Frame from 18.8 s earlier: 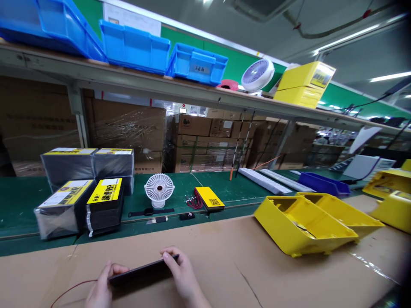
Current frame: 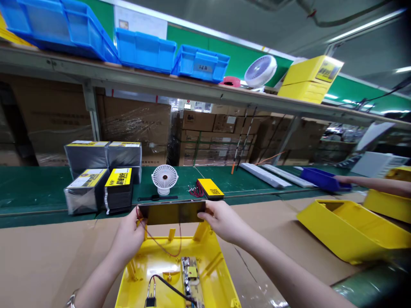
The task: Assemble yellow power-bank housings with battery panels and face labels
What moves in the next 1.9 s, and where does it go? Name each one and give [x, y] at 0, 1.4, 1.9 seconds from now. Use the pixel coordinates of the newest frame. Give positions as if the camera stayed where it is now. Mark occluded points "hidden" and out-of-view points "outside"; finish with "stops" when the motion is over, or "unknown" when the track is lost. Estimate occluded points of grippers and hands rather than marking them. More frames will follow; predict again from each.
yellow housing with circuit board: [177, 274] [179, 282] [180, 283]

